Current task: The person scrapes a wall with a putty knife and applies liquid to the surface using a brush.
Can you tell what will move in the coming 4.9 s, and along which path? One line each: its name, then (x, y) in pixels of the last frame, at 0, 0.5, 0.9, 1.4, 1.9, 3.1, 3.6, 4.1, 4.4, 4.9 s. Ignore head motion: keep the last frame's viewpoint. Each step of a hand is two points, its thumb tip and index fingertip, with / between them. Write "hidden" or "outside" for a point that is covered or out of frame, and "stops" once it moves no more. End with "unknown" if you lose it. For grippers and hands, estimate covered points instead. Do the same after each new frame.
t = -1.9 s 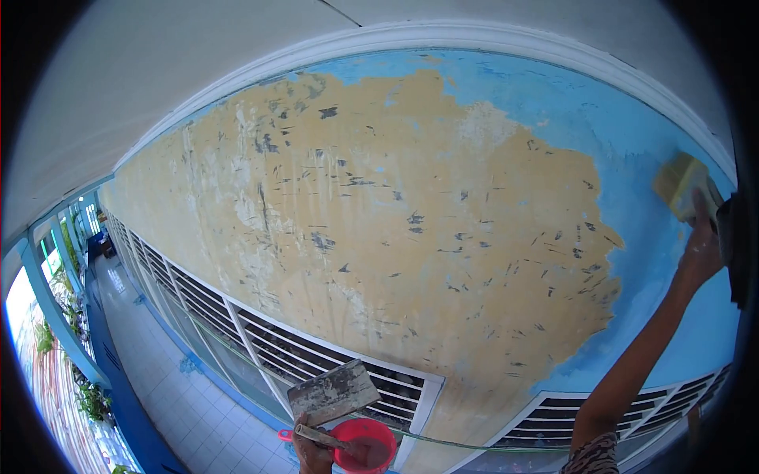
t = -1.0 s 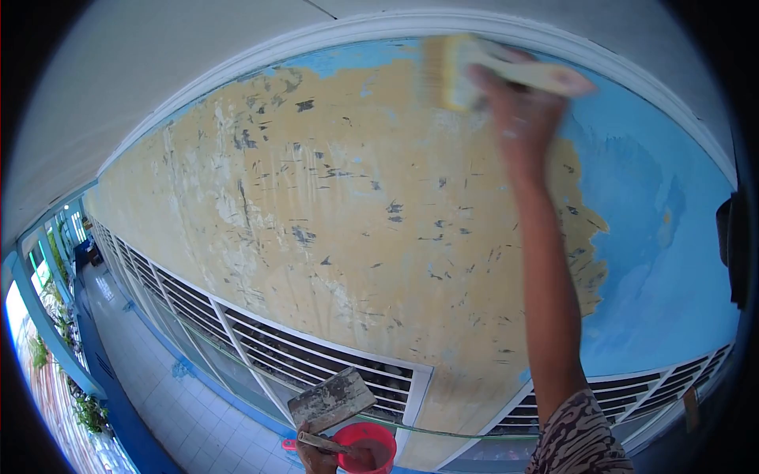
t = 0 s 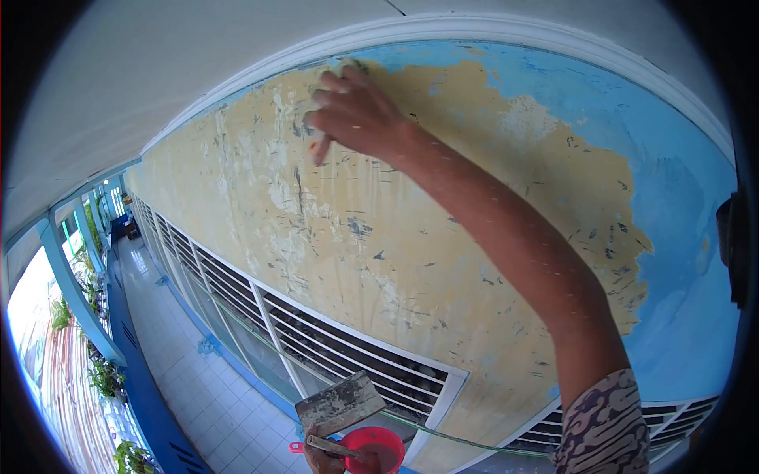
wide paintbrush with cream handle: (337, 104) (706, 215) (411, 173) (537, 166) (490, 164) (547, 293) (516, 314) (666, 219) (486, 316) (666, 224)
wide rectangular metal scraper: (340, 405) (353, 389) (347, 372) (327, 392) (337, 391) (345, 399) (360, 400) (367, 401) (374, 399) (373, 399)
red plastic water dipper: (371, 451) (377, 442) (378, 426) (358, 444) (368, 444) (370, 450) (382, 452) (386, 454) stops
narrow tool with paint-crusted handle: (333, 448) (340, 431) (334, 420) (319, 437) (326, 437) (332, 442) (343, 442) (349, 442) stops
left hand: (307, 431)/(322, 428) (317, 408)/(325, 410) (313, 394)/(320, 399) (295, 413)/(303, 416) (304, 413)/(311, 415) (312, 417)/(319, 420) (325, 416)/(333, 420) (331, 415)/(339, 419) stops
right hand: (326, 128)/(329, 120) (688, 200)/(693, 188) (406, 186)/(402, 156) (519, 167)/(541, 155) (469, 170)/(483, 159) (539, 310)/(550, 300) (509, 327)/(519, 319) (654, 231)/(667, 227) (485, 323)/(490, 309) (655, 233)/(668, 229)

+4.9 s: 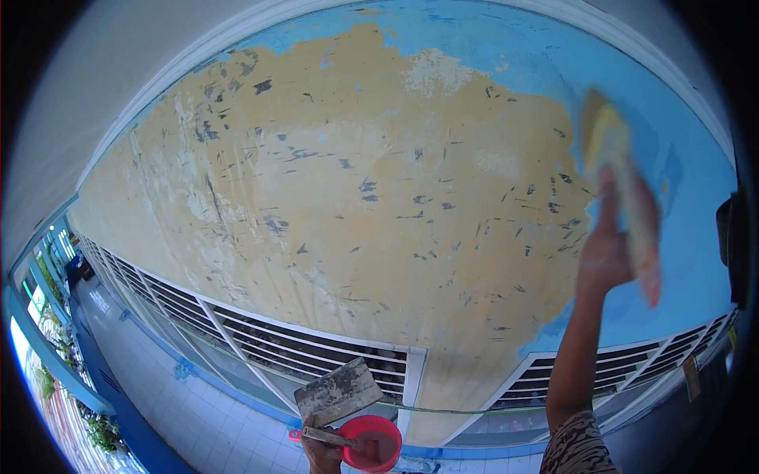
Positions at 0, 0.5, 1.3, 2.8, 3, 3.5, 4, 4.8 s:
wide paintbrush with cream handle: (619, 172) (605, 155) (402, 436) (367, 404) (350, 379) (358, 383) (363, 379) (370, 371)
wide rectangular metal scraper: (338, 392) (351, 391) (370, 384) (472, 83) (444, 47) (421, 66) (407, 67) (387, 62)
red plastic water dipper: (369, 443) (379, 441) (395, 440) (377, 395) (362, 368) (370, 373) (374, 371) (381, 367)
narrow tool with paint-crusted handle: (330, 438) (341, 435) (357, 432) (330, 380) (311, 354) (322, 359) (328, 356) (336, 347)
left hand: (305, 415)/(313, 416) (317, 411)/(327, 413) (333, 408)/(342, 409) (291, 360)/(314, 362) (273, 336)/(292, 339) (282, 339)/(300, 344) (291, 337)/(307, 342) (301, 332)/(316, 334)
right hand: (607, 183)/(621, 177) (608, 151)/(622, 143) (396, 442)/(399, 426) (448, 104)/(407, 69) (391, 72)/(366, 51) (363, 74)/(352, 56) (343, 72)/(340, 60) (320, 65)/(323, 60)

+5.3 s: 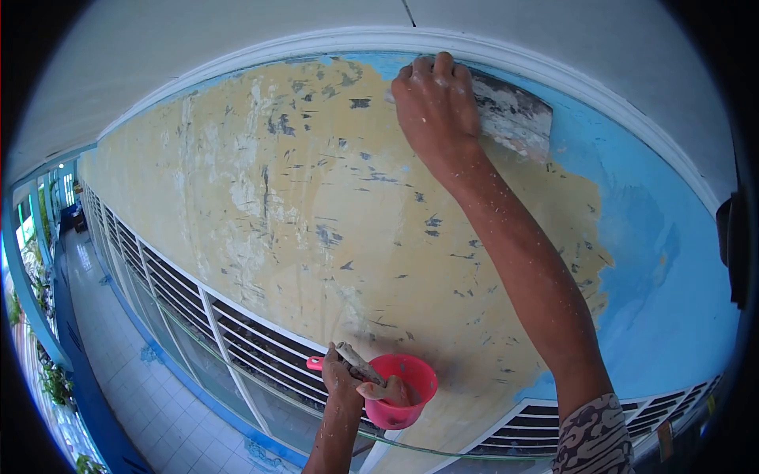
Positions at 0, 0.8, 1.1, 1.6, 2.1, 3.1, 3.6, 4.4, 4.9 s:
wide paintbrush with cream handle: (387, 392) (387, 394) (380, 398) (376, 403) (370, 407) (365, 410) (371, 414) (357, 403) (314, 351)
wide rectangular metal scraper: (477, 108) (451, 114) (451, 108) (430, 125) (414, 109) (447, 125) (428, 96) (403, 92) (400, 105)
red plastic water dipper: (398, 391) (398, 395) (391, 398) (389, 401) (381, 405) (378, 409) (385, 412) (371, 403) (336, 353)
narrow tool with paint-crusted handle: (361, 364) (360, 367) (352, 372) (349, 376) (340, 381) (336, 386) (344, 391) (325, 380) (281, 323)
left hand: (330, 341)/(345, 344) (330, 347)/(345, 349) (323, 351)/(337, 352) (325, 359)/(329, 357) (316, 364)/(323, 365) (311, 369)/(319, 371) (318, 375)/(328, 375) (299, 365)/(309, 365) (256, 309)/(269, 298)
right hand: (418, 97)/(422, 93) (391, 106)/(396, 104) (390, 103)/(395, 101) (371, 113)/(376, 115) (356, 107)/(362, 105) (386, 114)/(391, 115) (365, 95)/(369, 91) (340, 96)/(345, 92) (343, 101)/(348, 104)

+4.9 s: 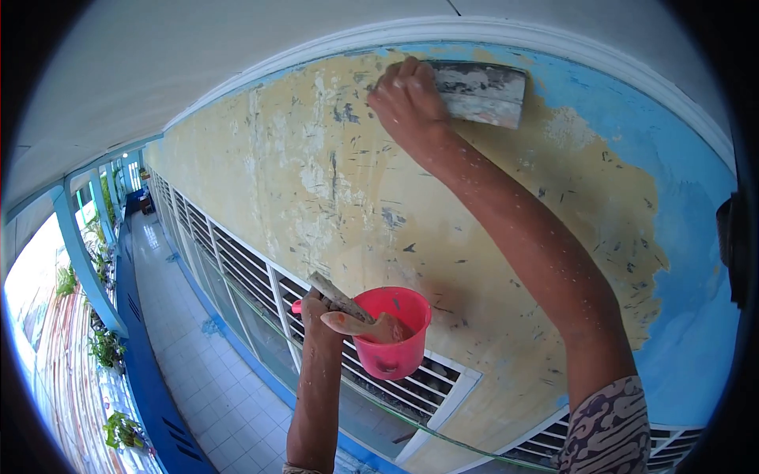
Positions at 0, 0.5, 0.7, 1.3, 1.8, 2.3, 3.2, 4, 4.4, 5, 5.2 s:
wide paintbrush with cream handle: (369, 328) (375, 327) (371, 344) (357, 374) (349, 418) (400, 462) (416, 472) (406, 452) (438, 460) (453, 464) (452, 464)
wide rectangular metal scraper: (455, 92) (462, 90) (495, 85) (494, 95) (474, 272) (498, 371) (421, 390) (381, 379) (338, 379) (363, 255) (378, 247)
red plastic water dipper: (390, 332) (397, 330) (393, 348) (378, 376) (365, 416) (420, 457) (432, 471) (421, 444) (450, 450) (463, 456) (463, 457)
narrow tool with paint-crusted handle: (340, 299) (347, 295) (345, 314) (333, 346) (324, 392) (383, 430) (409, 443) (383, 427) (417, 438) (438, 440) (436, 439)
left hand: (318, 284)/(332, 275) (325, 281)/(338, 273) (324, 295)/(336, 291) (312, 328)/(322, 330) (296, 368)/(308, 372) (374, 395)/(382, 407) (414, 416)/(410, 421) (371, 394)/(375, 400) (325, 384)/(342, 374) (382, 275)/(362, 254) (417, 251)/(403, 223)
right hand: (400, 90)/(405, 92) (408, 90)/(414, 89) (435, 85)/(442, 87) (432, 99)/(439, 98) (487, 295)/(480, 256) (523, 368)/(533, 353) (457, 389)/(453, 382) (444, 441)/(435, 433) (469, 444)/(459, 436) (483, 452)/(474, 448) (483, 453)/(474, 449)

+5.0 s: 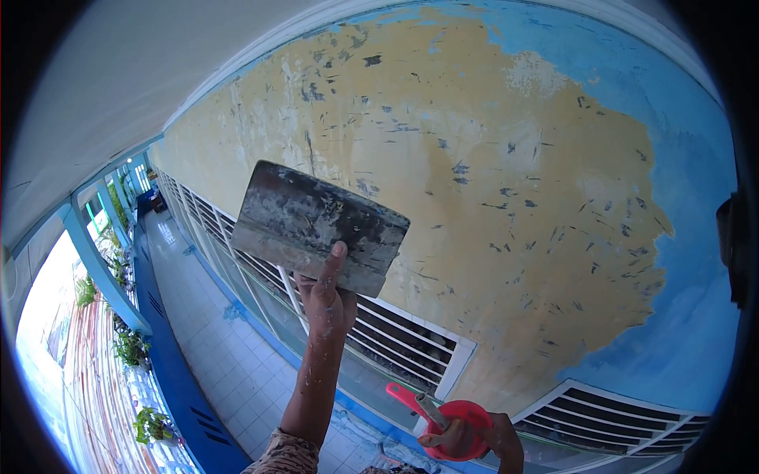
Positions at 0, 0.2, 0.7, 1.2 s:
wide paintbrush with cream handle: (447, 438) (446, 438) (438, 434) (432, 426)
wide rectangular metal scraper: (321, 229) (330, 219) (465, 183) (466, 181)
red plastic water dipper: (458, 430) (458, 431) (452, 427) (446, 419)
narrow tool with paint-crusted handle: (433, 412) (431, 412) (421, 409) (413, 404)
left hand: (338, 246)/(323, 227) (370, 220)/(352, 194) (435, 176)/(441, 138) (434, 171)/(443, 131)
right hand: (477, 428)/(470, 422) (477, 428)/(470, 423) (473, 423)/(466, 417) (468, 412)/(460, 406)

